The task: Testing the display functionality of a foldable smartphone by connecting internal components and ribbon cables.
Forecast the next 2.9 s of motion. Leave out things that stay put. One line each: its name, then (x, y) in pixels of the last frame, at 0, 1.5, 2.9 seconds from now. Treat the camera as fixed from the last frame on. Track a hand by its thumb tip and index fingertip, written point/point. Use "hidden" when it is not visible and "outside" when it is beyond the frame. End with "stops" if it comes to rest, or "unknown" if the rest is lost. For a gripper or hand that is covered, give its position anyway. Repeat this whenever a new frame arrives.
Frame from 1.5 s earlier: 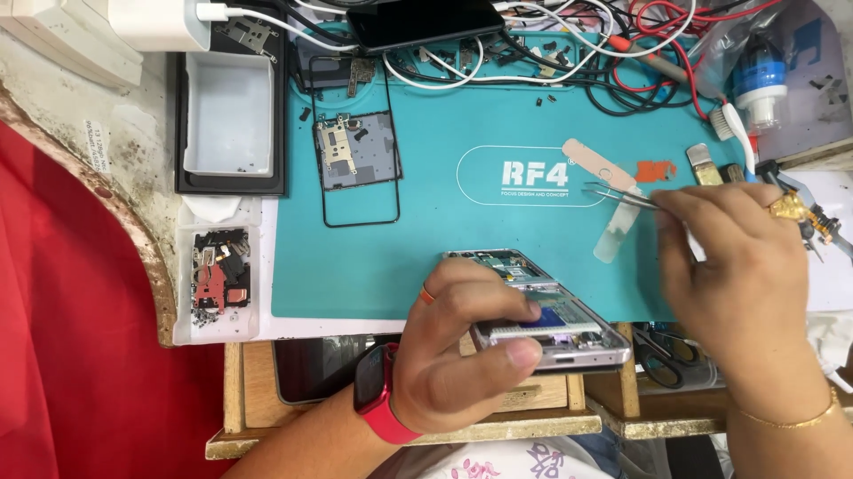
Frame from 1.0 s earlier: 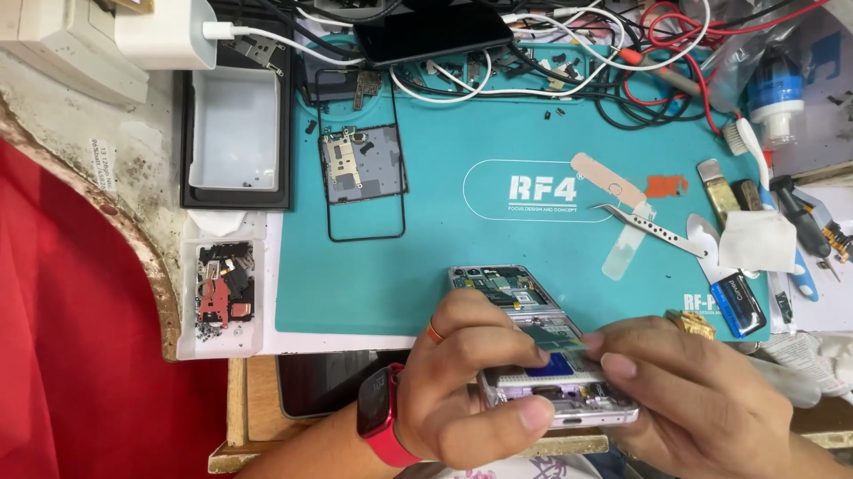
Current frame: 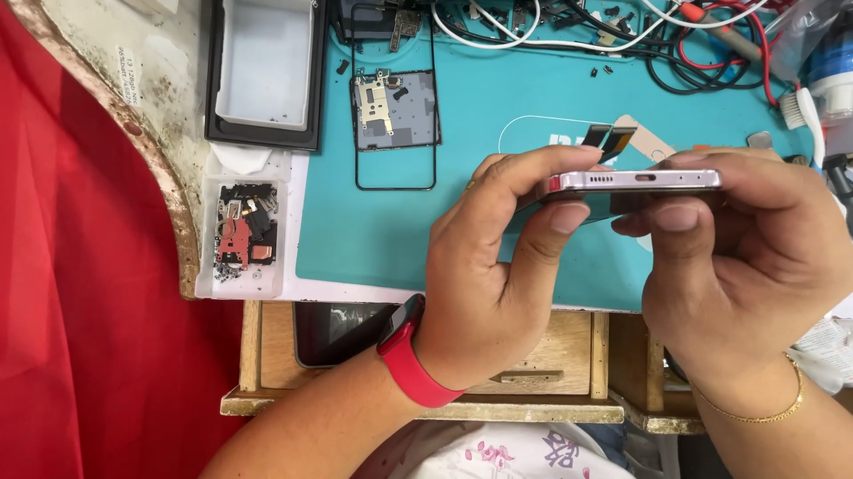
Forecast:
opened foldable smartphone: (626, 186) (622, 166) (624, 178)
left hand: (570, 200)/(587, 157) (571, 184)/(586, 145) (559, 194)/(587, 126)
right hand: (684, 205)/(699, 176) (678, 189)/(698, 160) (705, 193)/(693, 184)

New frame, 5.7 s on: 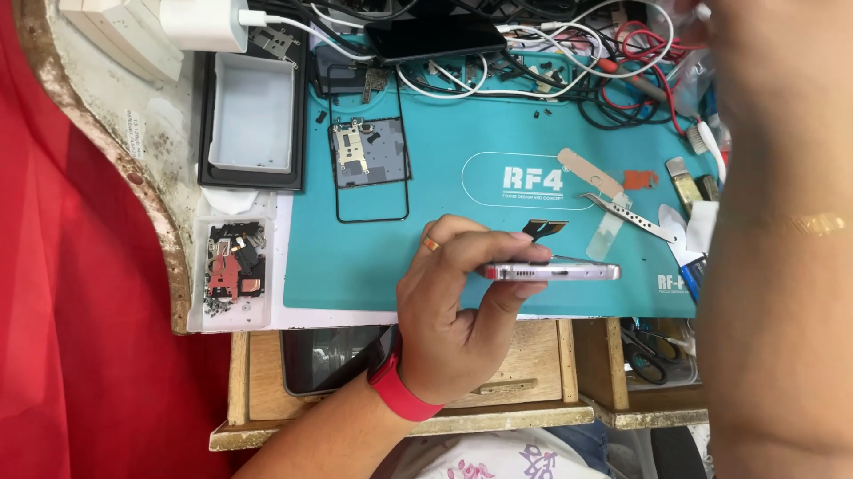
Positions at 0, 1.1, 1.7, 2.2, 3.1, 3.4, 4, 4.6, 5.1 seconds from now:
opened foldable smartphone: (546, 270) (545, 198) (546, 230) (537, 332) (495, 202) stops
left hand: (531, 272)/(525, 249) (533, 213)/(526, 188) (548, 243)/(541, 221) (534, 390)/(560, 357) (467, 279)/(485, 271) (466, 274)/(486, 268) (471, 278)/(482, 266) (492, 220)/(502, 228) (479, 218)/(490, 230)

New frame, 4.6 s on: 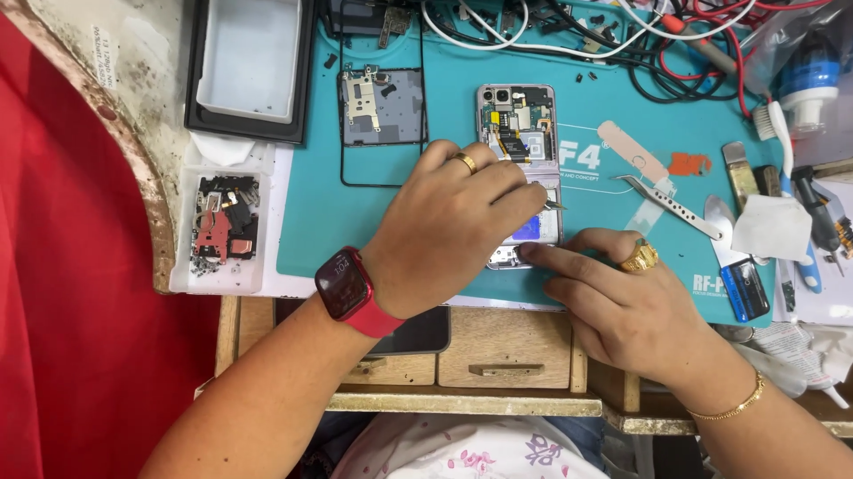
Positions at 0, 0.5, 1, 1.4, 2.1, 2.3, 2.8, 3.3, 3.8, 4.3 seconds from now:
small circuit board: (367, 75) (367, 75) (367, 75) (367, 75) (367, 75) (367, 75) (364, 71) (383, 46) (508, 218) (533, 208)
left hand: (518, 192)/(529, 203) (504, 189)/(515, 204) (506, 196)/(517, 205) (496, 201)/(514, 209) (420, 175)/(416, 167) (400, 179)/(378, 136) (392, 178)/(385, 147) (394, 179)/(383, 151) (487, 194)/(512, 196) (520, 220)/(527, 199)
right hand: (571, 294)/(553, 285) (555, 293)/(557, 294) (565, 292)/(555, 290) (564, 290)/(561, 296) (437, 88)/(428, 79) (392, 81)/(376, 64) (395, 84)/(383, 70) (409, 64)/(398, 74) (526, 231)/(528, 234) (539, 224)/(552, 206)

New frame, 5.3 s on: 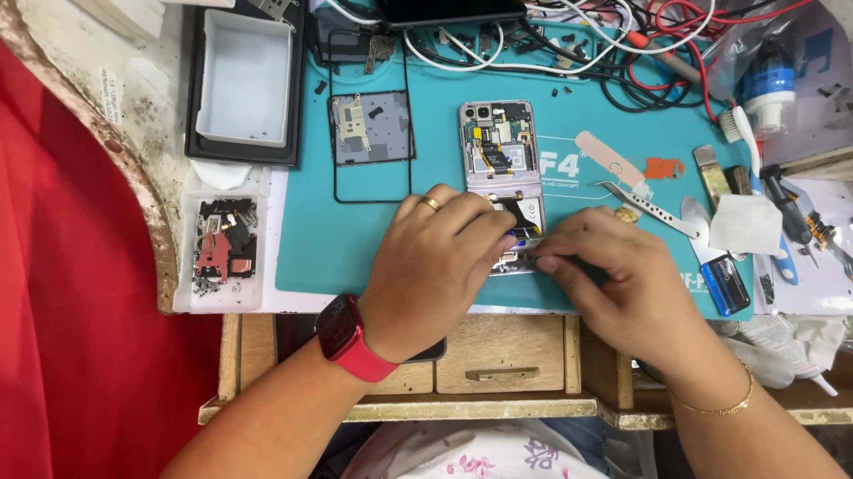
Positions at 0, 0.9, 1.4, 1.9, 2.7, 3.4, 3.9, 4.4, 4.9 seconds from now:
left hand: (514, 236)/(507, 224) (490, 273)/(505, 258) (491, 272)/(506, 258) (493, 270)/(506, 260) (493, 269)/(503, 260) (495, 273)/(501, 261) (483, 257)/(512, 232) (485, 257)/(509, 228) (484, 254)/(505, 227)
right hand: (545, 257)/(537, 257) (533, 260)/(524, 256) (546, 260)/(527, 260) (560, 262)/(527, 254) (581, 290)/(565, 302) (565, 287)/(550, 298) (591, 285)/(584, 303) (577, 289)/(569, 302) (572, 286)/(563, 299)

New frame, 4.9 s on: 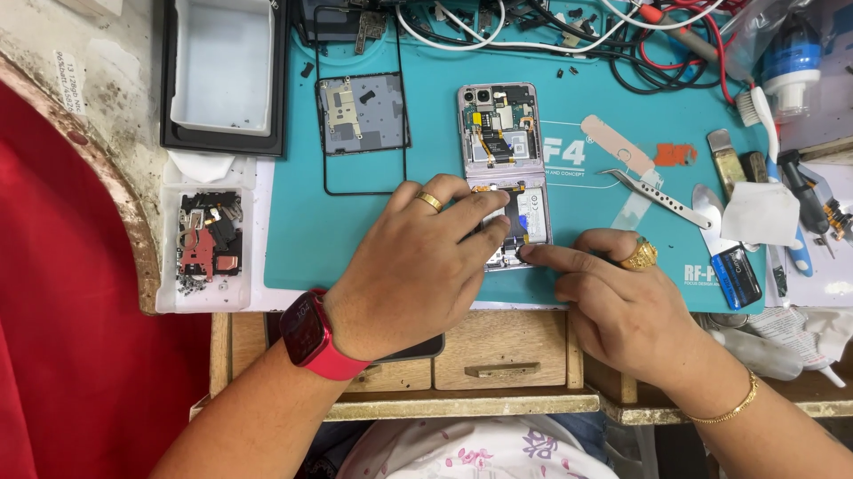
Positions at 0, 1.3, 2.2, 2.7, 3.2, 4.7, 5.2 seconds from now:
left hand: (484, 249)/(506, 220) (437, 217)/(458, 201) (465, 216)/(488, 185) (461, 191)/(502, 189) (477, 194)/(536, 165) (467, 190)/(515, 163) (469, 194)/(517, 164)
right hand: (577, 282)/(567, 295) (585, 273)/(578, 297) (601, 233)/(571, 235) (597, 200)/(555, 198) (603, 203)/(558, 203) (585, 200)/(527, 179) (587, 201)/(530, 180)

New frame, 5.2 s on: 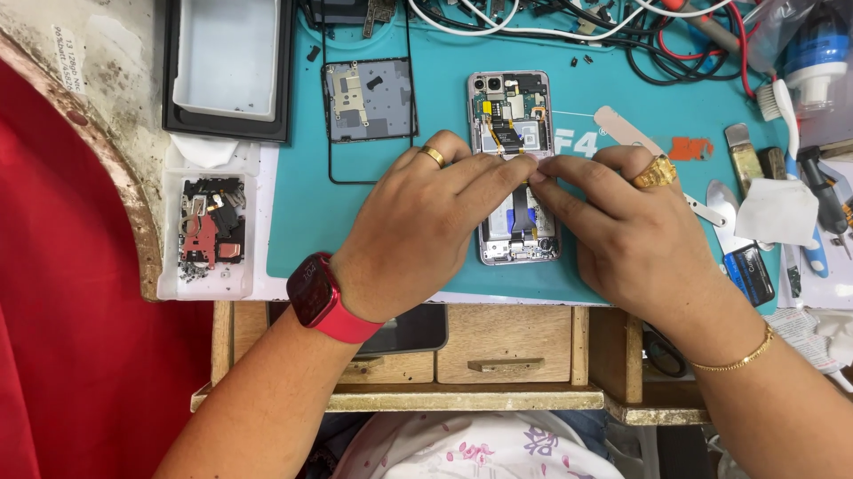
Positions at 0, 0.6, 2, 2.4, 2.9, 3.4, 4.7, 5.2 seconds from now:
left hand: (477, 189)/(527, 159) (448, 198)/(493, 180) (458, 196)/(491, 186) (464, 195)/(516, 170) (432, 181)/(480, 152) (334, 170)/(346, 121) (332, 171)/(342, 112) (335, 169)/(340, 113)
right hand: (597, 199)/(539, 176) (575, 205)/(548, 220) (596, 188)/(573, 197) (637, 178)/(615, 162) (622, 168)/(578, 160) (610, 164)/(567, 158) (595, 144)/(560, 157) (567, 145)/(558, 167)

